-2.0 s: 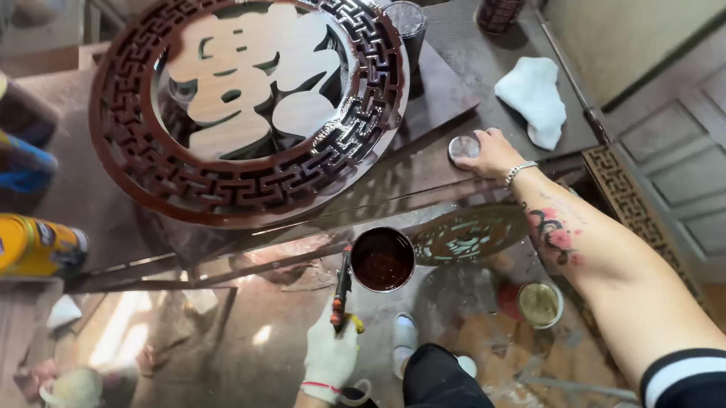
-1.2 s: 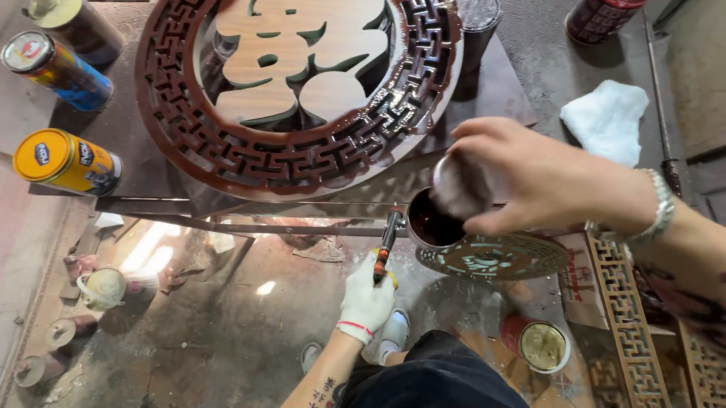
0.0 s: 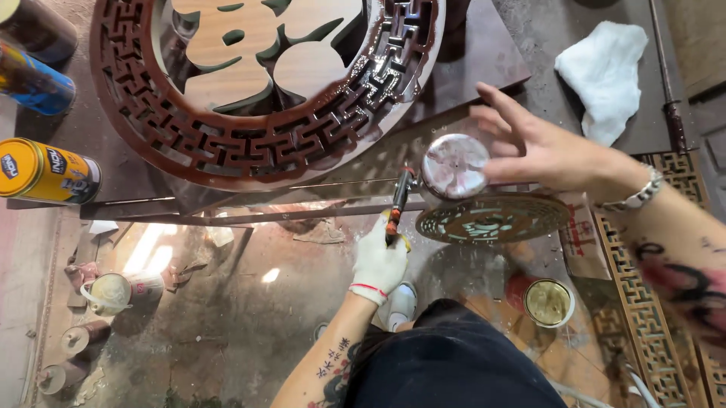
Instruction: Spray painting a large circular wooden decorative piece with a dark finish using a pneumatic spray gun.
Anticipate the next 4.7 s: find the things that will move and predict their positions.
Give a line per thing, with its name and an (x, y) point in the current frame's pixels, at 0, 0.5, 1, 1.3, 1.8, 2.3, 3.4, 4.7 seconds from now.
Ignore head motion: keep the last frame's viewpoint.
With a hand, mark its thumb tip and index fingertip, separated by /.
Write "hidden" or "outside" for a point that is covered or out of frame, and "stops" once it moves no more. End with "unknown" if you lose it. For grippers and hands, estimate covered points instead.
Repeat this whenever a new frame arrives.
pneumatic spray gun with metal cup: (403, 198) (409, 193) (412, 192) (411, 193) (425, 173) (426, 179) (424, 177) (448, 182)
round metal cup lid: (455, 165) (464, 166) (468, 168) (467, 169) (476, 135) (470, 136) (468, 123) (526, 102)
left hand: (395, 243)/(399, 215) (396, 241)/(405, 216) (400, 242)/(403, 223) (400, 242)/(398, 216) (422, 214)/(414, 197) (428, 214)/(421, 200) (427, 211)/(414, 192) (378, 271)/(367, 222)
right hand: (484, 173)/(478, 86) (483, 162)/(453, 159) (478, 166)/(454, 160) (476, 166)/(452, 164) (471, 174)/(487, 106) (477, 172)/(489, 124) (498, 132)/(507, 121) (419, 212)/(412, 201)

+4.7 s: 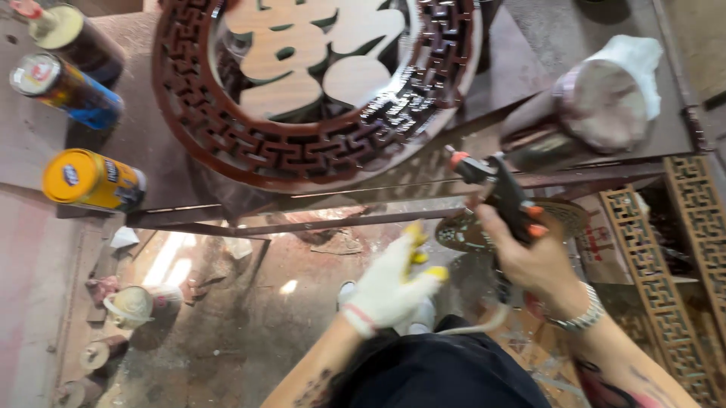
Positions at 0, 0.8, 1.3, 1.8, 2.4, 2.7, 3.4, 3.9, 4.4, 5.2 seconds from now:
pneumatic spray gun with metal cup: (513, 187) (429, 223) (444, 217) (489, 200) (492, 200) (491, 196) (477, 189) (452, 206) (545, 165) (591, 123)
round metal cup lid: (607, 105) (480, 123) (499, 116) (573, 95) (574, 96) (575, 85) (540, 67) (510, 86) (635, 47) outside
left hand: (436, 278)/(417, 227) (273, 283)/(272, 274) (272, 305)/(274, 296) (244, 248)/(256, 247) (235, 217)/(229, 216) (228, 211)/(225, 208) (222, 231)/(219, 222) (270, 304)/(271, 294) (286, 317)/(288, 309) (376, 306)/(372, 295)
right hand: (482, 218)/(472, 207) (412, 255)/(415, 247) (426, 245)/(446, 278) (469, 227)/(472, 253) (470, 229)/(477, 256) (470, 223)/(478, 252) (457, 221)/(469, 242) (434, 235)/(451, 259) (526, 193)/(545, 229) (572, 150)/(585, 181)

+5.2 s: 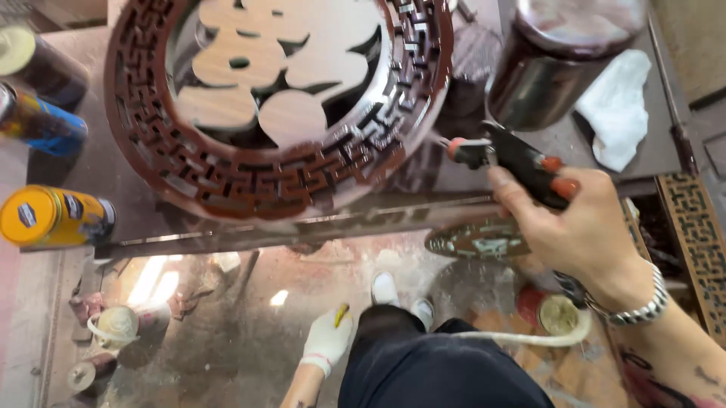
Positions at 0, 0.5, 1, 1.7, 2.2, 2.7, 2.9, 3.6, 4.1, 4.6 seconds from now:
pneumatic spray gun with metal cup: (518, 155) (511, 162) (489, 150) (561, 172) (577, 152) (512, 105) (494, 91) (498, 103) (535, 122) (540, 187)
round metal cup lid: (580, 19) (540, 4) outside outside outside (499, 6) (479, 13) (501, 32) outside outside
left hand: (348, 320)/(346, 308) (348, 324)/(345, 317) (358, 353)/(358, 347) (352, 345)/(356, 338) (355, 337)/(354, 332) (573, 106)/(427, 41) (551, 88)/(428, 30) (555, 102)/(470, 42) (436, 199)/(438, 179) (343, 397)/outside
right hand: (501, 184)/(516, 214) (501, 199)/(510, 216) (484, 187)/(482, 194) (560, 220)/(562, 230) (577, 192)/(586, 189) (508, 212)/(513, 208) (495, 205)/(507, 206) (501, 203)/(525, 215) (532, 177)/(534, 185) (551, 201)/(555, 187)

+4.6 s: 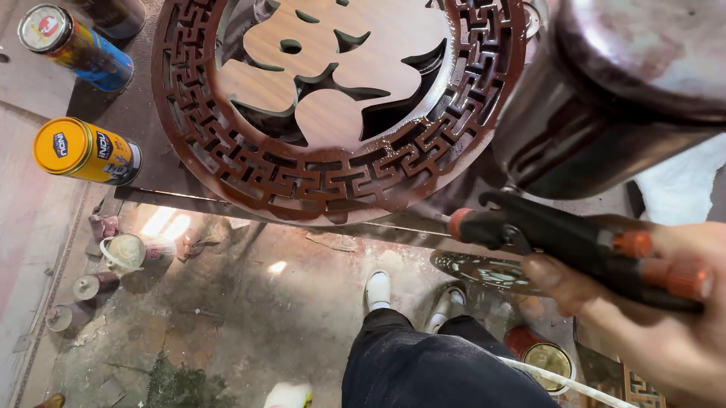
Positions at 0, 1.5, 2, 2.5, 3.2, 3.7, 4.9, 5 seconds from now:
pneumatic spray gun with metal cup: (556, 232) (668, 134) (521, 175) (549, 158) (483, 175) (529, 141) (630, 112) (630, 112)
round metal cup lid: (658, 45) hidden hidden hidden (561, 27) hidden hidden hidden
circular carved wooden panel: (337, 70) (338, 58) (320, 58) (334, 57) (324, 48) (342, 49) (349, 48) (349, 49)
square turntable board: (374, 136) (368, 124) (371, 136) (368, 144) (367, 152) (383, 151) stops
mesh-topped can: hidden (502, 109) (444, 188) (432, 203) (377, 220) (389, 222) (384, 224) (372, 228)
screwdriver: hidden (552, 39) (527, 121) (503, 204) (458, 239) (481, 226) (482, 229) (473, 235)
small round metal tin: (530, 20) (525, 32) (511, 85) (495, 143) (475, 167) (463, 181) (462, 183) (453, 190)
left hand: (313, 378)/(310, 389) (500, 282)/(507, 247) (394, 332)/(404, 300) (350, 339)/(354, 315) (286, 330)/(292, 303) (292, 330)/(297, 304) (283, 324)/(287, 298) (270, 319)/(274, 295)
right hand: (563, 250)/(571, 236) (639, 171)/(645, 199) (526, 234)/(541, 240) (537, 202)/(546, 217) (480, 229)/(489, 237) (517, 178)/(530, 200) (598, 140)/(601, 174) (602, 139)/(603, 170)

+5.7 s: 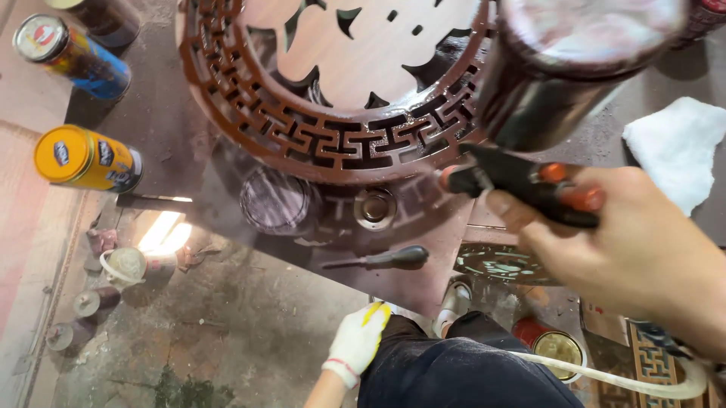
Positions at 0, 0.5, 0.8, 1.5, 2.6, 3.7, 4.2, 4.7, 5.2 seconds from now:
pneumatic spray gun with metal cup: (516, 176) (447, 170) (443, 162) (479, 185) (530, 180) (489, 190) (552, 165) (549, 171) (568, 180)
round metal cup lid: (592, 25) (497, 20) (494, 12) (549, 43) (620, 46) (552, 54) (648, 29) (639, 32) (672, 50)
circular carved wooden panel: (354, 43) (360, 37) (354, 42) (359, 46) (370, 43) (370, 51) (373, 46) (373, 48) (379, 52)
square turntable board: (357, 159) (357, 156) (358, 157) (360, 157) (359, 147) (342, 150) (348, 152) (346, 151) (342, 143)
mesh-topped can: (276, 201) (277, 196) (291, 202) (295, 201) (254, 166) (227, 140) (236, 149) (232, 145) (207, 111)
screwdriver: (380, 261) (380, 257) (395, 254) (400, 251) (342, 252) (298, 244) (314, 249) (306, 244) (263, 224)
small round metal tin: (374, 207) (376, 206) (389, 204) (393, 202) (344, 203) (305, 197) (320, 199) (314, 198) (273, 178)
left hand: (385, 313)/(383, 307) (399, 306)/(406, 308) (423, 299)/(424, 307) (415, 303)/(421, 308) (331, 306)/(338, 302) (298, 304)/(303, 303) (322, 311)/(327, 313) (312, 309)/(317, 314) (253, 280)/(251, 277)
right hand: (515, 223)/(548, 258) (439, 217)/(458, 242) (436, 208)/(460, 231) (476, 228)/(507, 252) (516, 226)/(550, 270) (479, 234)/(501, 262) (541, 211)/(569, 239) (533, 223)/(561, 235) (551, 225)/(582, 259)

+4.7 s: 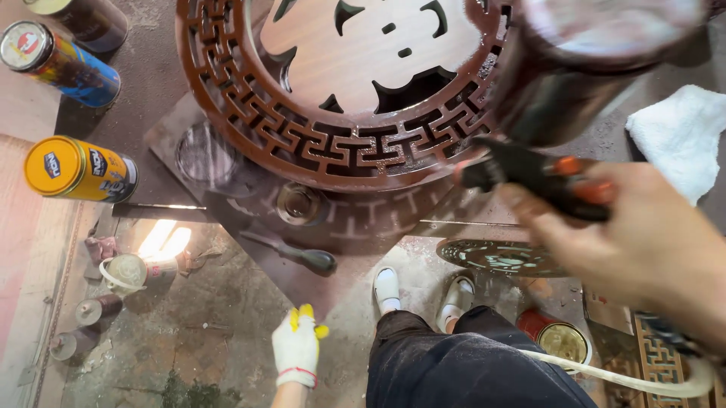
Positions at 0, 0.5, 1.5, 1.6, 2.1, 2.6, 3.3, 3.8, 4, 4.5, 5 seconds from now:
pneumatic spray gun with metal cup: (531, 168) (551, 175) (564, 192) (586, 185) (596, 184) (628, 175) (683, 151) (616, 172) (671, 144) (684, 151) (673, 150)
round metal cup lid: (613, 23) (647, 39) (670, 56) (696, 52) outside outside outside (724, 43) outside outside hidden
circular carved wooden panel: (352, 48) (360, 51) (354, 49) (358, 50) (356, 51) (358, 59) (364, 60) (386, 62) (388, 60) (379, 59) (386, 69)
square turntable board: (331, 154) (328, 145) (321, 138) (321, 138) (326, 136) (332, 137) (345, 131) (370, 127) stops
mesh-topped can: (209, 155) (185, 120) (177, 81) (176, 81) (177, 74) (175, 70) (178, 46) (204, 28) (219, 24) (214, 13) outside
screwdriver: (293, 252) (251, 233) (224, 204) (224, 203) (221, 198) (215, 196) (206, 177) (221, 165) (235, 159) (223, 154) hidden
small round metal tin: (298, 204) (258, 185) (233, 161) (232, 161) (228, 159) (223, 155) (213, 138) (225, 126) (237, 122) hidden hidden
left hand: (307, 314)/(312, 319) (245, 289)/(244, 285) (206, 254)/(208, 253) (205, 255)/(206, 254) (216, 259)/(222, 262) (211, 256)/(212, 255) (197, 242)/(196, 246) (448, 282)/(447, 269) (512, 287)/(524, 246) (491, 278)/(493, 237) (425, 316)/(427, 278)
right hand: (517, 221)/(546, 231) (536, 222)/(568, 254) (546, 239)/(572, 271) (566, 234)/(604, 272) (577, 233)/(599, 247) (609, 220)/(624, 223) (656, 180)/(659, 201) (595, 213)/(618, 233) (646, 173)/(649, 202) (659, 190)/(662, 220) (650, 188)/(655, 222)

